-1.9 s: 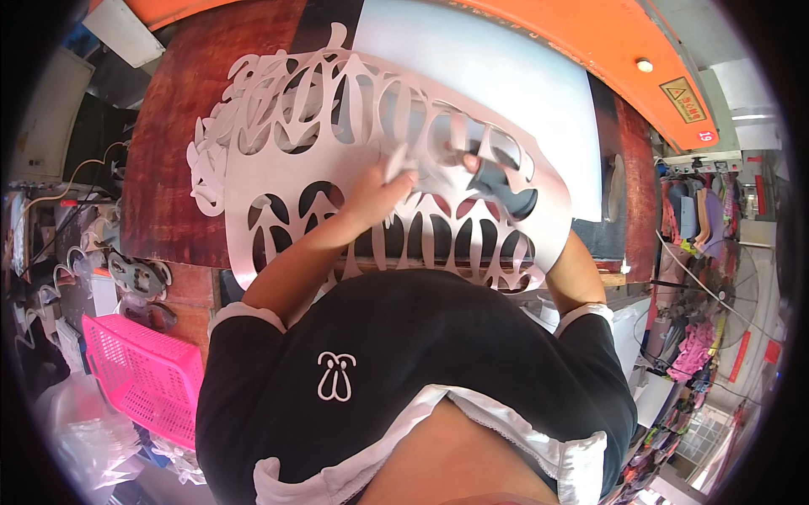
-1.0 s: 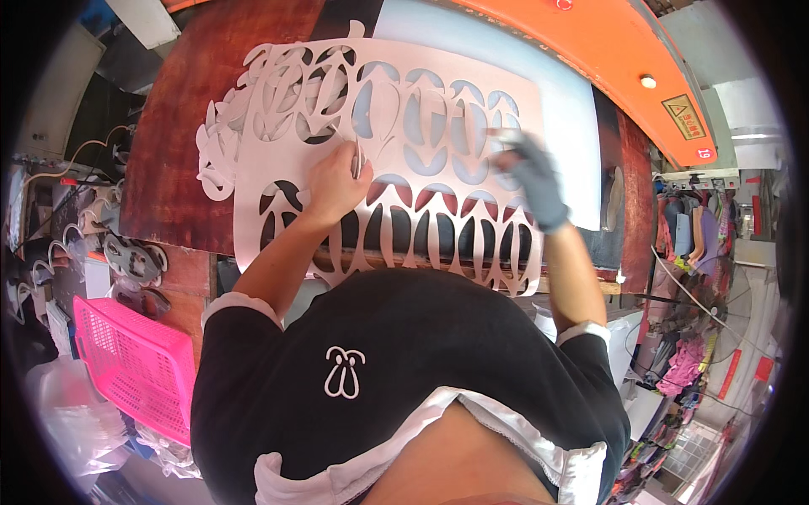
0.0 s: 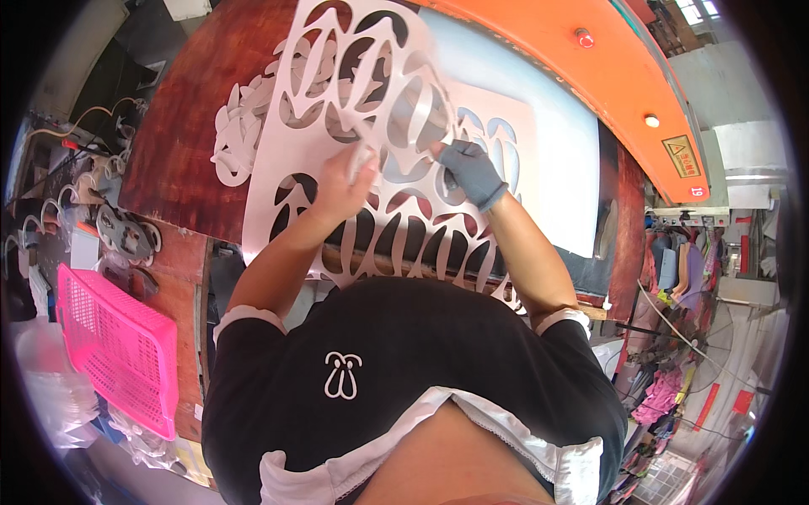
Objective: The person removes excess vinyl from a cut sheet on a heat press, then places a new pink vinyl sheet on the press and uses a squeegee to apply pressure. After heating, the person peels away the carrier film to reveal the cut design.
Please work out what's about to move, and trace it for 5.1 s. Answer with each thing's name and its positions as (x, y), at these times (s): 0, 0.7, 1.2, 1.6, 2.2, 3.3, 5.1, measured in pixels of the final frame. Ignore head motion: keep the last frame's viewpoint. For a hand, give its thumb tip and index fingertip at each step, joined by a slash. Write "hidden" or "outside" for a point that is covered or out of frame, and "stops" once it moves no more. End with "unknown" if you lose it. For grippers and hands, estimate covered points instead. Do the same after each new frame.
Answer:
pink sheet with cut-out holes: (386, 170) (416, 174) (442, 198) (397, 182) (417, 186) (402, 185) (444, 335)
bunch of pink cut-out pieces: (362, 157) (300, 61) hidden hidden hidden hidden hidden
left hand: (376, 164)/(371, 150) (317, 91)/(301, 63) (435, 180)/(448, 161) (459, 226)/(472, 216) (462, 195)/(471, 161) (399, 142)/(408, 116) (564, 331)/(554, 328)
right hand: (430, 145)/(429, 161) (502, 259)/(494, 254) (499, 297)/(509, 275) (513, 276)/(525, 243) (518, 304)/(529, 278) (535, 272)/(519, 259) (445, 457)/(436, 452)

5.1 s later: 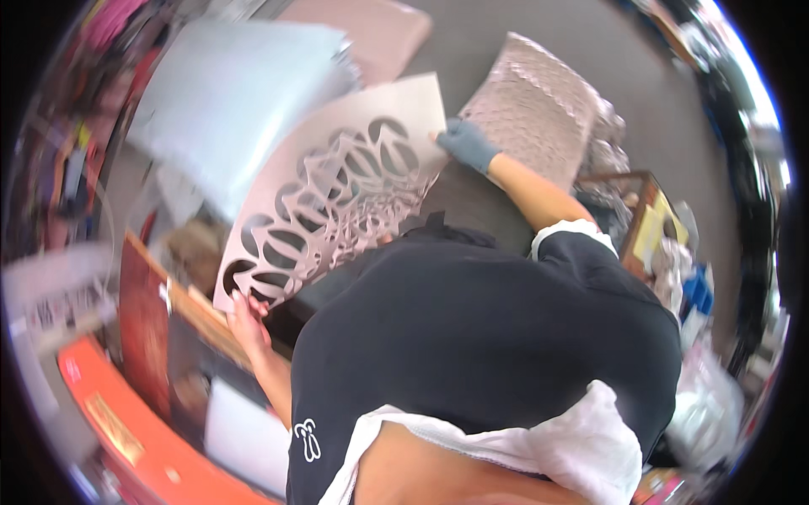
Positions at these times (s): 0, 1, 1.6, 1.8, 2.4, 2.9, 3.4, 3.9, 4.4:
pink sheet with cut-out holes: (339, 196) (470, 71) (545, 136) (538, 138) stops
left hand: (231, 293)/(245, 295) outside (485, 111)/(505, 95) (436, 187)/(441, 172) (443, 162)/(437, 153) (464, 134)/(464, 124) (441, 88)/(443, 83) (429, 52)/(429, 51) (441, 22)/(437, 23)
right hand: (425, 134)/(430, 137) (658, 84)/(653, 90) (657, 230)/(656, 228) (548, 301)/(550, 303) (543, 116)/(536, 112) (409, 67)/(404, 74) (359, 1)/(369, 9) outside outside

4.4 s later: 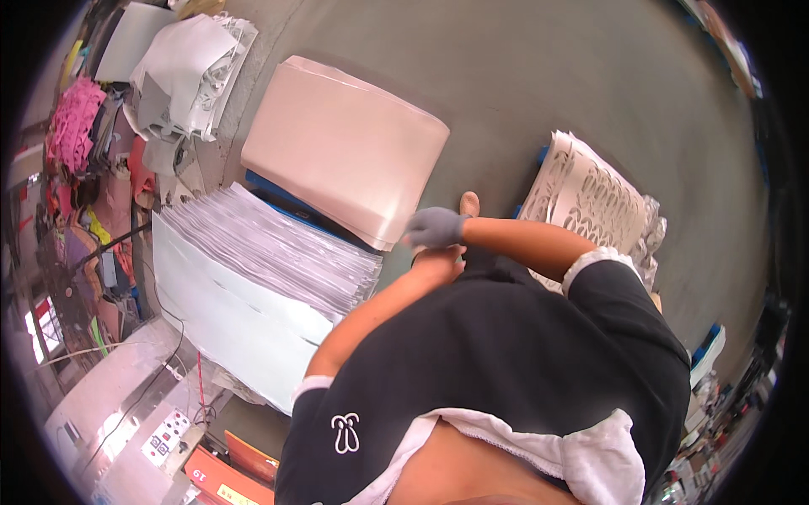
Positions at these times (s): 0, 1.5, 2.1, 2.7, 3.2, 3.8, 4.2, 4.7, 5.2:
plain pink vinyl sheet: (344, 149) (339, 156) (282, 242) (348, 311) (349, 408) (368, 485) outside (357, 471) (359, 464)
left hand: (457, 266)/(454, 254) (444, 281)/(421, 266) (392, 281)/(371, 289) (389, 430)/(383, 425) outside/(408, 504) outside outside (373, 500)/(378, 504) unknown
right hand: (408, 240)/(417, 237) (374, 168)/(380, 170) (301, 315)/(322, 301) (263, 419)/(274, 419) outside outside outside (324, 486)/(319, 488) (316, 488)/(309, 491)

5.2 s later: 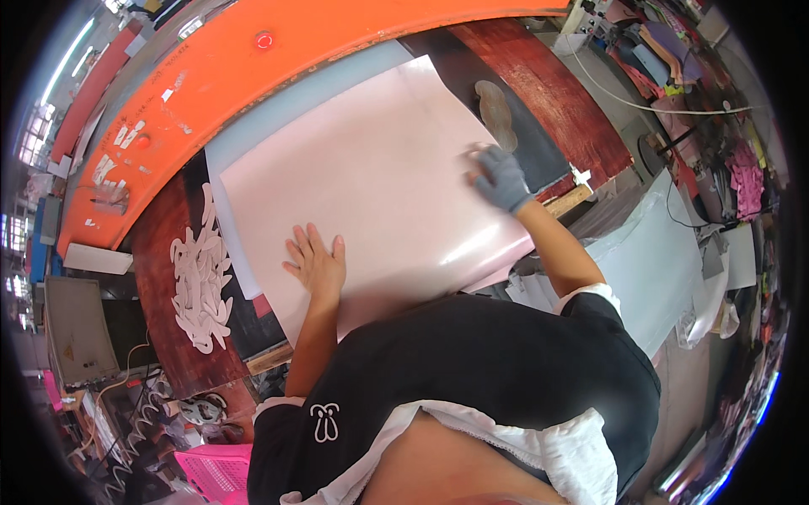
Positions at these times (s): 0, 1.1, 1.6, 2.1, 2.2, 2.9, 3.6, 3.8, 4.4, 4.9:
plain pink vinyl sheet: (367, 202) (368, 194) (348, 186) (362, 187) (356, 182) (365, 199) (373, 181) (372, 174) (372, 172) (345, 168)
right hand: (476, 177)/(478, 155) (451, 140)/(450, 115) (373, 79)/(379, 64) (387, 157)/(382, 137) (434, 190)/(425, 170) (500, 216)/(508, 223) (515, 169)/(524, 161) (516, 165)/(524, 167) (527, 174)/(535, 173) (464, 265)/(460, 233)

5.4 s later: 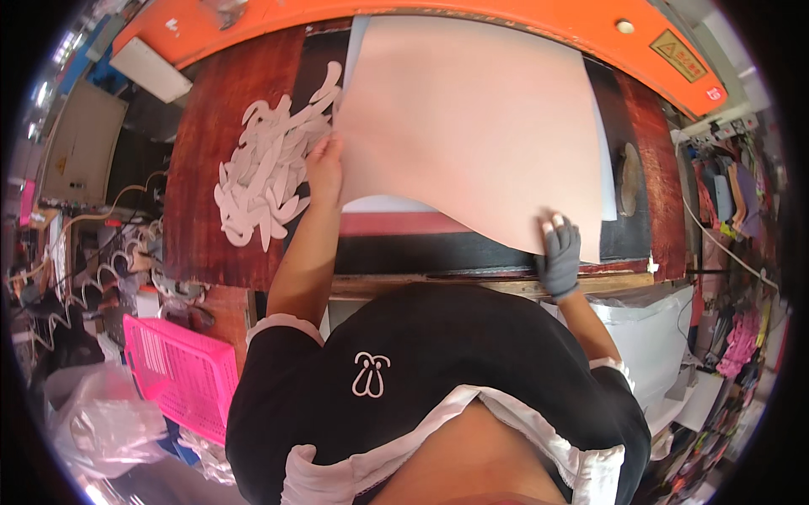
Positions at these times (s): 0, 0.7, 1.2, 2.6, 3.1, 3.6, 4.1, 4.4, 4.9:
dark sole-shaped cutting die: (628, 179) (628, 179) (628, 179) (565, 120) (370, 133) (373, 137) (377, 135) (367, 131) (367, 131)
red wooden sliding table with cutting pad: (436, 154) (436, 154) (436, 154) (436, 154) (436, 154) (436, 154) (436, 154) (436, 154) (419, 153)
left hand: (338, 137)/(344, 148) (317, 131)/(314, 120) (375, 163)/(362, 135) (348, 188)/(349, 179) (361, 190)/(359, 181) (359, 103)/(350, 86) (365, 87)/(367, 80) (331, 169)/(328, 155) (333, 244)/(328, 248)
right hand: (547, 247)/(550, 221) (562, 195)/(556, 173) (556, 194)/(556, 172) (566, 165)/(567, 146) (378, 174)/(402, 137) (395, 193)/(402, 149) (387, 193)/(398, 151) (433, 235)/(442, 218) (456, 242)/(462, 244)

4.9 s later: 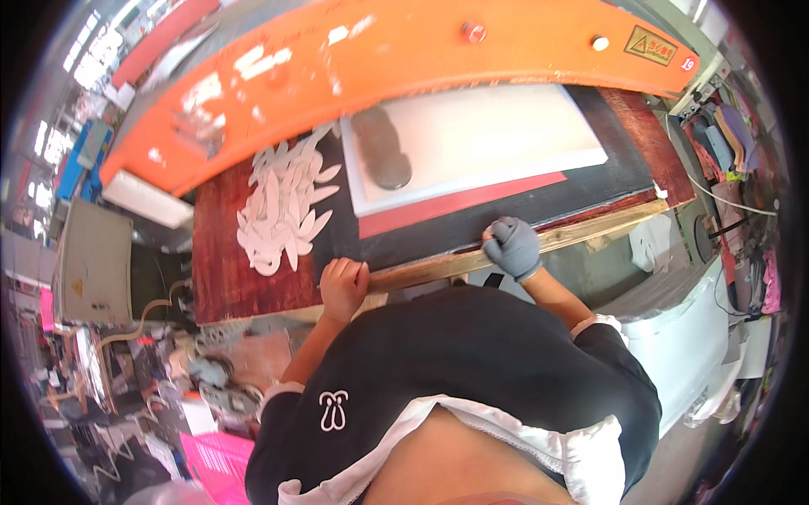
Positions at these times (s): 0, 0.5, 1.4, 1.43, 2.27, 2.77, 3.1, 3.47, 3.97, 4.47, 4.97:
dark sole-shaped cutting die: (380, 146) hidden hidden hidden (414, 254) (456, 265) (465, 269) (447, 219) (427, 158) hidden hidden
red wooden sliding table with cutting pad: (430, 183) (465, 167) (500, 147) (502, 147) (458, 271) (469, 312) (469, 312) (467, 277) (489, 200) (473, 160) (474, 158)
left hand: (367, 265)/(363, 271) (379, 232)/(373, 238) (356, 208)/(348, 214) (357, 209)/(350, 215) (441, 362)/(433, 359) (428, 374)/(422, 356) (424, 367)/(419, 346) (406, 322)/(401, 300) (447, 259)/(441, 259) (408, 187)/(404, 191) (404, 184)/(398, 191)
right hand: (487, 237)/(493, 236) (628, 115)/(619, 116) (488, 176)/(492, 173) (489, 176)/(493, 174) (438, 309)/(452, 270) (467, 314)/(479, 279) (468, 317)/(485, 284) (470, 241)/(481, 216) (584, 147)/(579, 151) (553, 145)/(554, 141) (535, 157)/(537, 155)

